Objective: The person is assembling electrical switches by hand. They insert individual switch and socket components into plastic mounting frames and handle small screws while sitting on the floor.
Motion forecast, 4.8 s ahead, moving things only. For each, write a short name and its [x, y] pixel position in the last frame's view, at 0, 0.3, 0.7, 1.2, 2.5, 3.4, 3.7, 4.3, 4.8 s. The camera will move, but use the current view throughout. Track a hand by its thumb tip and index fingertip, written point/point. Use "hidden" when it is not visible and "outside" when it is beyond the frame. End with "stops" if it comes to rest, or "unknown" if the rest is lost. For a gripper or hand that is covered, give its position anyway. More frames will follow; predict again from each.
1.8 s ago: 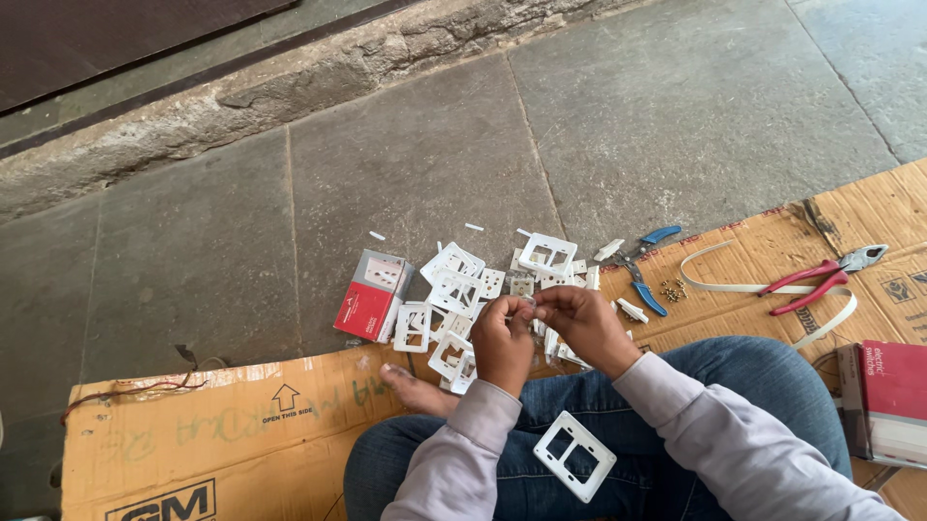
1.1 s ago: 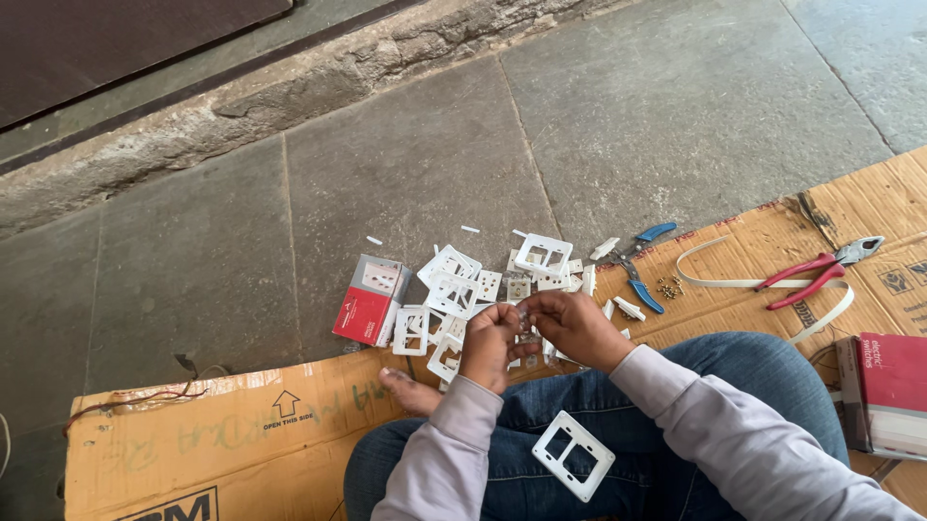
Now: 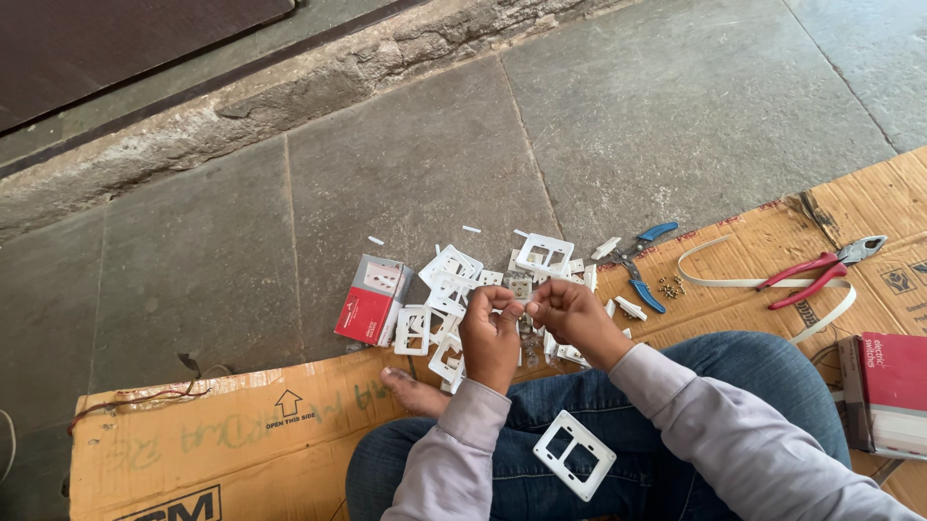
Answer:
small clear plastic screw packet: [524, 308] [521, 314] [522, 309] [534, 313] [482, 316] [529, 316] [512, 321] [360, 353] [363, 363]
left hand: [520, 301]/[510, 296] [515, 306]/[507, 304] [519, 310]/[510, 310] [533, 311]/[524, 312] [472, 310]/[481, 302] [518, 299]/[530, 315] [496, 295]/[529, 304] [370, 330]/[369, 352] [365, 335]/[335, 322]
right hand: [533, 307]/[533, 311] [522, 320]/[529, 306] [531, 319]/[527, 310] [538, 318]/[525, 321] [625, 267]/[614, 260] [552, 312]/[537, 297] [520, 330]/[514, 314] [537, 346]/[527, 341] [527, 343]/[528, 343]

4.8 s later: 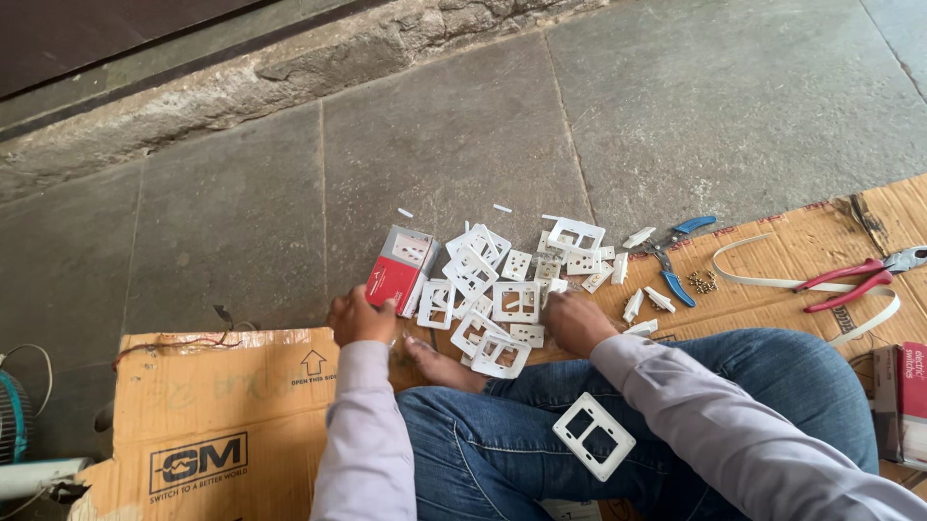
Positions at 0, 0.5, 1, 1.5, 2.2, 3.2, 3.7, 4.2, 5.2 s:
small clear plastic screw packet: hidden [568, 294] [568, 290] [556, 292] [553, 301] [545, 298] [542, 299] [537, 294] [461, 299]
left hand: [390, 303]/[362, 288] [577, 309]/[566, 301] [506, 279]/[504, 277] [554, 289]/[552, 291] [547, 289]/[553, 296] [537, 290]/[547, 301] [532, 286]/[544, 299] [525, 288]/[531, 300] [470, 287]/[465, 311]
right hand: [549, 323]/[549, 323] [573, 290]/[574, 300] [570, 288]/[570, 291] [562, 303]/[556, 287] [557, 307]/[567, 305] [553, 300]/[549, 295] [548, 302]/[544, 296] [556, 290]/[553, 289] [599, 321]/[583, 320]

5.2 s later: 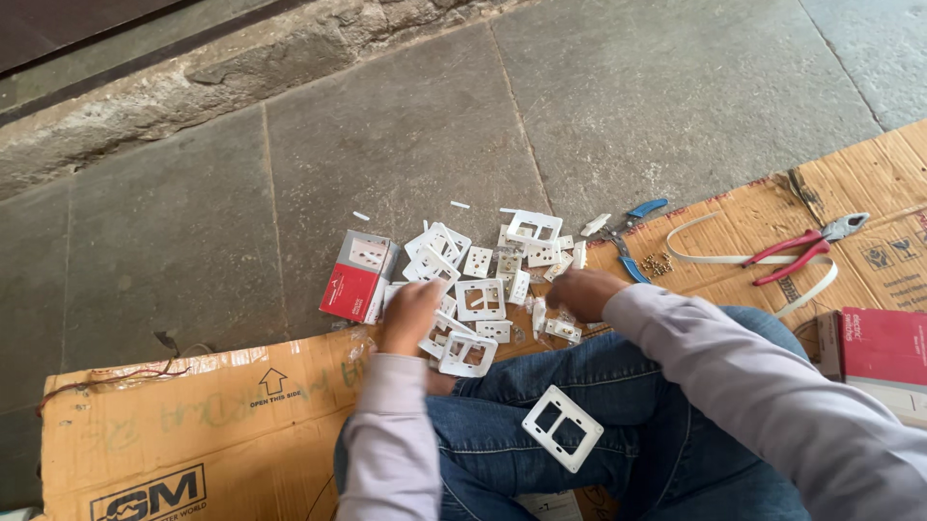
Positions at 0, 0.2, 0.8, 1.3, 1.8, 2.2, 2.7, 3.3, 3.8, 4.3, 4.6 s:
small clear plastic screw packet: [430, 294] [390, 300] hidden hidden hidden hidden hidden hidden hidden hidden hidden
small clear plastic screw packet: hidden hidden [540, 262] [525, 306] [515, 290] [510, 289] [507, 297] [512, 292] [505, 290] stops
left hand: [439, 281]/[436, 305] [438, 307]/[420, 282] [526, 320]/[525, 321] [521, 304]/[523, 306] [508, 287]/[509, 285] [505, 288]/[508, 292] stops
right hand: [568, 307]/[553, 307] [555, 312]/[550, 311] [544, 266]/[538, 262] [528, 300]/[527, 304] [521, 279]/[522, 291] [516, 289]/[514, 286] [512, 297]/[511, 296] [521, 289]/[519, 282] [511, 292]/[507, 282] [514, 297]/[505, 291] [514, 287]/[510, 284]

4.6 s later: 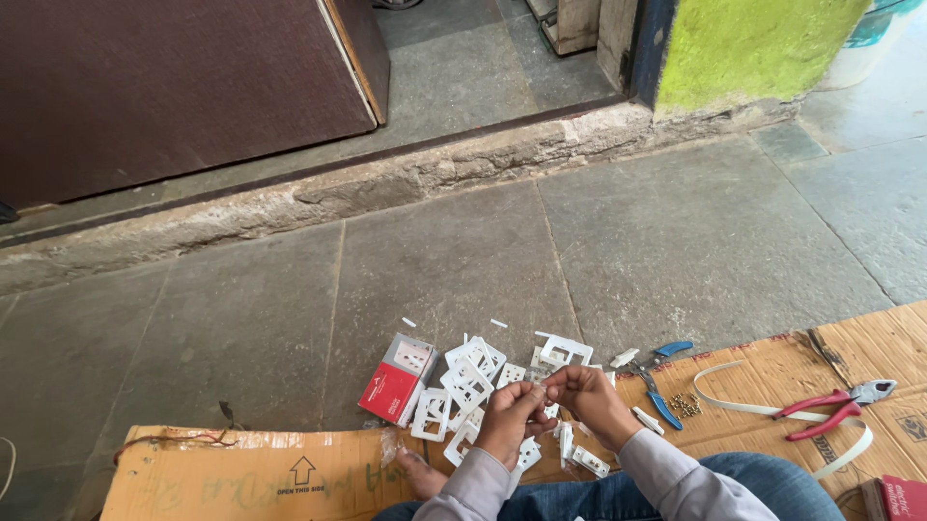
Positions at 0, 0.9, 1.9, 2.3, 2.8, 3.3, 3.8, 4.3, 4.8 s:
small clear plastic screw packet: hidden hidden hidden hidden [594, 384] [558, 384] [559, 387] stops
left hand: [540, 390]/[543, 396] [533, 388]/[533, 393] [532, 390]/[539, 390] [515, 372]/[522, 403] [568, 396]/[560, 387] [555, 386]/[550, 387] [560, 391]/[555, 389] [550, 394]/[546, 399] [548, 387]/[543, 389]
right hand: [549, 391]/[545, 387] [543, 395]/[542, 388] [570, 369]/[564, 371] [677, 396]/[681, 391] [600, 367]/[587, 365] [572, 389]/[562, 374] [565, 388]/[562, 387] [558, 395]/[556, 403] [559, 392]/[556, 389]

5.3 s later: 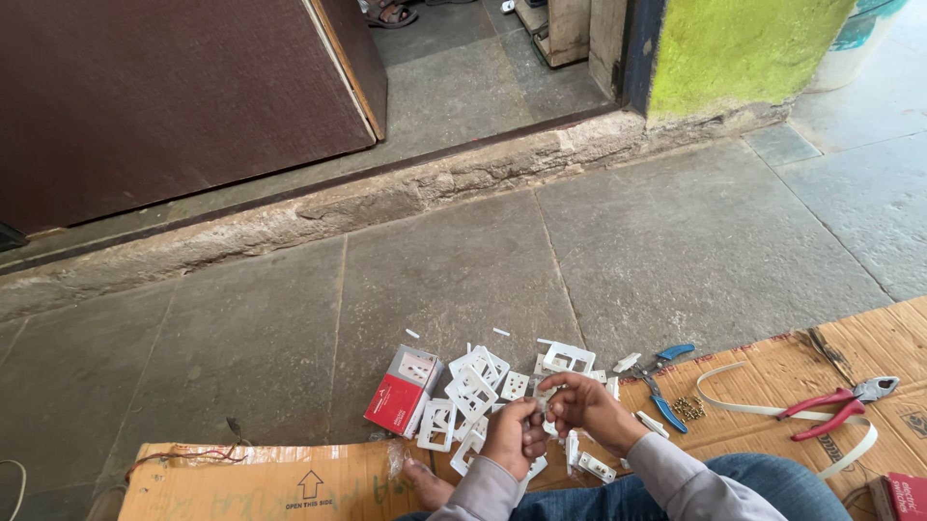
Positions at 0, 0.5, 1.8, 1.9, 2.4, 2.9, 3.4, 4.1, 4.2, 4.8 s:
small clear plastic screw packet: [542, 404] [506, 408] hidden hidden hidden hidden hidden hidden hidden hidden
small clear plastic screw packet: hidden hidden [555, 409] [559, 409] [550, 413] [552, 422] [549, 420] [530, 421] [529, 413] [471, 391]
left hand: [529, 401]/[531, 409] [506, 396]/[501, 409] [565, 414]/[553, 409] [565, 413]/[558, 413] [553, 413]/[548, 416] [547, 411]/[549, 419] [542, 407]/[540, 411] [524, 411]/[527, 417] [515, 405]/[526, 412] [478, 385]/[472, 383]
right hand: [555, 409]/[546, 394] [682, 402]/[679, 403] [566, 407]/[562, 407] [566, 407]/[562, 405] [557, 415]/[552, 411] [559, 425]/[562, 423] [552, 416]/[550, 407] [542, 427]/[537, 432] [544, 435]/[543, 444] [684, 390]/[680, 388]

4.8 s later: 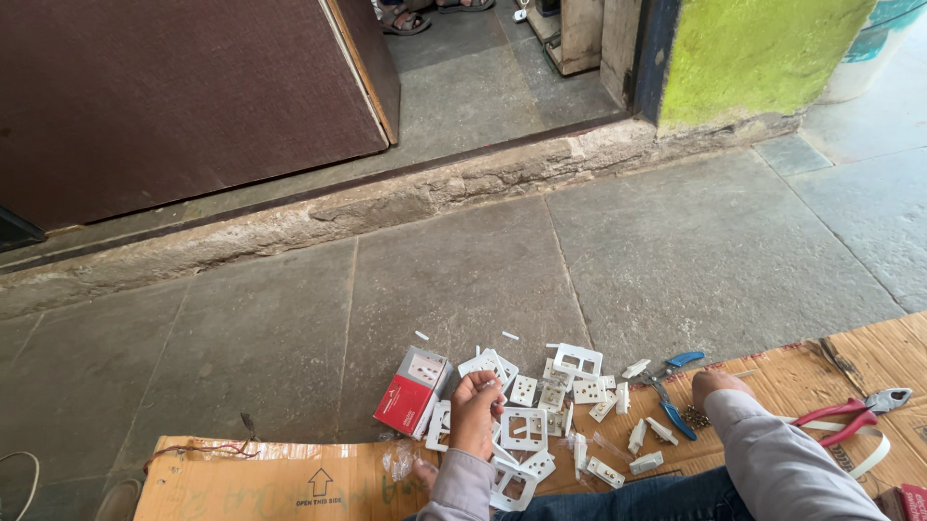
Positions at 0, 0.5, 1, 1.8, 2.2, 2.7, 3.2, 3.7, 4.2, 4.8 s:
small clear plastic screw packet: [490, 385] [376, 403] [406, 445] stops
small clear plastic screw packet: hidden hidden hidden hidden [578, 363] [602, 384] [581, 395] [580, 392] [580, 404] [596, 388]
white plastic mounting frame: [578, 362] [578, 362] [578, 362] [595, 332] [586, 336] stops
white plastic mounting frame: [523, 428] [523, 428] [523, 428] [500, 370] [490, 368] hidden hidden hidden hidden hidden
white socket module: [523, 391] [523, 391] [523, 391] [537, 366] [535, 369] [531, 372] stops
left hand: [497, 380]/[491, 377] [408, 394]/[391, 381] [559, 423]/[562, 413] [544, 394]/[545, 392] [537, 369]/[541, 371] [550, 380]/[541, 358] [589, 409]/[585, 391] [578, 396]/[573, 378] [575, 398]/[566, 389] [519, 379]/[514, 370]
right hand: [706, 395]/[702, 393] [662, 394]/[668, 386] [615, 413]/[602, 411] [577, 374]/[558, 366] [581, 360]/[577, 364] [620, 369]/[604, 369] [585, 392]/[585, 402] [589, 395]/[584, 397] [584, 397]/[583, 403] [599, 384]/[601, 399]

